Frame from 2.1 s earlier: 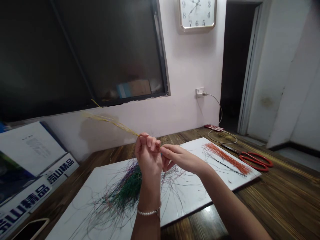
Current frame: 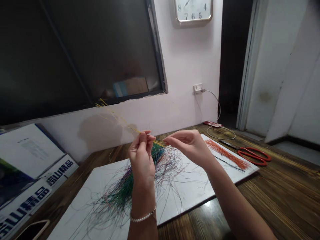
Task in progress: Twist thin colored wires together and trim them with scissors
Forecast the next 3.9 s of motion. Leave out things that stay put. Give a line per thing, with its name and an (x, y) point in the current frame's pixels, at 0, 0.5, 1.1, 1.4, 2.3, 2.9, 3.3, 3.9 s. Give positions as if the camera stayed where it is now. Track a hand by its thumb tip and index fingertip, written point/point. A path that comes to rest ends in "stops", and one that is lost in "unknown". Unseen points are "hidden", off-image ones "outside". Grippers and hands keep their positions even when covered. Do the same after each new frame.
bundle of thin yellow wires: (133, 129) (134, 127) (132, 134) (132, 132) (127, 143) (128, 144) stops
left hand: (144, 131)/(149, 133) (147, 131)/(151, 133) (139, 136)/(140, 135) (143, 131)/(146, 131) (164, 136)/(161, 152) (160, 134)/(157, 153) (163, 135)/(158, 152) (167, 135)/(163, 152)
right hand: (166, 142)/(163, 144) (160, 148)/(156, 147) (168, 146)/(163, 153) (173, 142)/(167, 148) (170, 140)/(165, 143) (168, 140)/(161, 139) (169, 138)/(164, 142) (171, 138)/(169, 144)

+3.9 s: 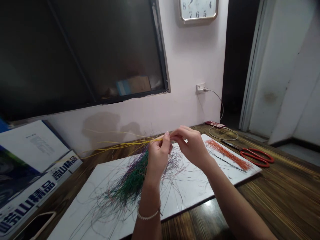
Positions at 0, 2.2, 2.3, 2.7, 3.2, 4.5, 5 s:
bundle of thin yellow wires: (132, 143) (114, 160) (111, 161) (110, 158) (111, 159) (114, 171) (122, 166)
red-handled scissors: (249, 153) (251, 155) (256, 154) (235, 127) (208, 136) (186, 160) (178, 168)
left hand: (170, 133)/(165, 150) (157, 135)/(157, 158) (154, 135)/(155, 157) (148, 134)/(150, 155) (150, 134)/(152, 153) (128, 135)/(140, 155) (138, 135)/(147, 154)
right hand: (174, 136)/(172, 142) (263, 163)/(263, 160) (267, 159)/(269, 159) (230, 145)/(229, 141) (197, 142)/(204, 157) (189, 177)/(181, 172) (184, 182)/(177, 179)

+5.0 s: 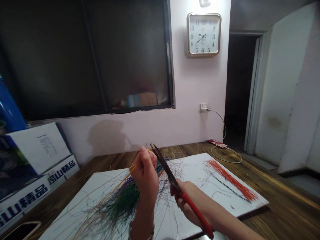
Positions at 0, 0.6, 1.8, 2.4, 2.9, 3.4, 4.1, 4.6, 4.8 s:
bundle of thin yellow wires: (125, 177) (135, 184) (129, 180) stops
red-handled scissors: (177, 188) (184, 186) stops
left hand: (144, 149)/(149, 168) (162, 153)/(172, 173) (160, 151)/(168, 173) (159, 151)/(167, 172) (159, 151)/(166, 172) (159, 152)/(165, 172) (159, 150)/(166, 169) stops
right hand: (183, 205)/(175, 199) (187, 207)/(185, 204) (175, 189)/(177, 199) (174, 188)/(179, 200) (175, 187)/(175, 196) (176, 186)/(175, 196) (175, 186)/(179, 198) (174, 185)/(180, 200) (177, 188)/(182, 198)

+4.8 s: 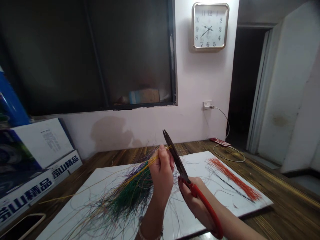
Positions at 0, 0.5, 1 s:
bundle of thin yellow wires: (132, 177) (116, 172) (122, 170)
red-handled scissors: (186, 181) (230, 166) (302, 202)
left hand: (162, 147)/(170, 166) (149, 142)/(153, 163) (148, 141)/(151, 162)
right hand: (180, 185)/(185, 196) (228, 171)/(237, 178) (301, 206)/(319, 217)

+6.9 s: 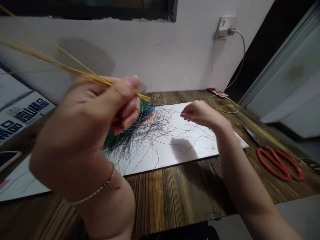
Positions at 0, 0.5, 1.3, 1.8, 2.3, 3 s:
bundle of thin yellow wires: (80, 72) (202, 102) (205, 95) (216, 76) (225, 74) (224, 75)
left hand: (140, 80)/(125, 112) (202, 139)/(186, 150) (199, 143)/(191, 149) (202, 141)/(187, 151) (198, 133)/(182, 135) (197, 103)/(196, 104)
right hand: (183, 119)/(184, 121) (203, 99)/(184, 119) (196, 127)/(197, 127) (205, 97)/(208, 97) (207, 94)/(216, 95) (196, 96)/(204, 98)

